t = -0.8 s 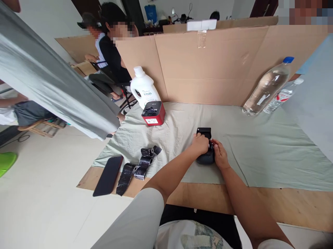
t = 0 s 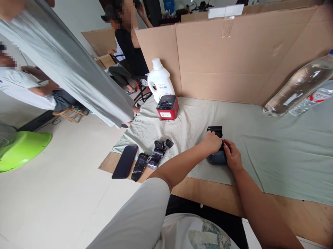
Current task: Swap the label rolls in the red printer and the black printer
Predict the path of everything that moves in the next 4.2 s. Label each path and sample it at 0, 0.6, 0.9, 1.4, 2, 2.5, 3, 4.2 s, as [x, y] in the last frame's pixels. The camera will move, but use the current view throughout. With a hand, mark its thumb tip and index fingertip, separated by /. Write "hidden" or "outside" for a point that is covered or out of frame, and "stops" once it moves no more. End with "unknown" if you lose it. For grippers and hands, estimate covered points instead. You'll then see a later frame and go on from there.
white label roll: hidden [208, 143] [175, 160] stops
black label roll: [155, 158] [155, 158] [155, 158] [158, 158] [219, 148] [219, 149] [218, 153] hidden
left hand: [217, 147]/[216, 147] [204, 149]/[207, 143] [171, 161]/[175, 156] [158, 157]/[163, 153] [219, 145]/[220, 139] [219, 144]/[218, 145] [208, 138]/[209, 133] [203, 143]/[204, 140]
right hand: [225, 145]/[223, 140] [226, 146]/[223, 140] [226, 146]/[224, 140] [225, 145]/[223, 140] [223, 151]/[222, 144] [223, 153]/[219, 149] [220, 160]/[224, 146] [209, 158]/[218, 143]

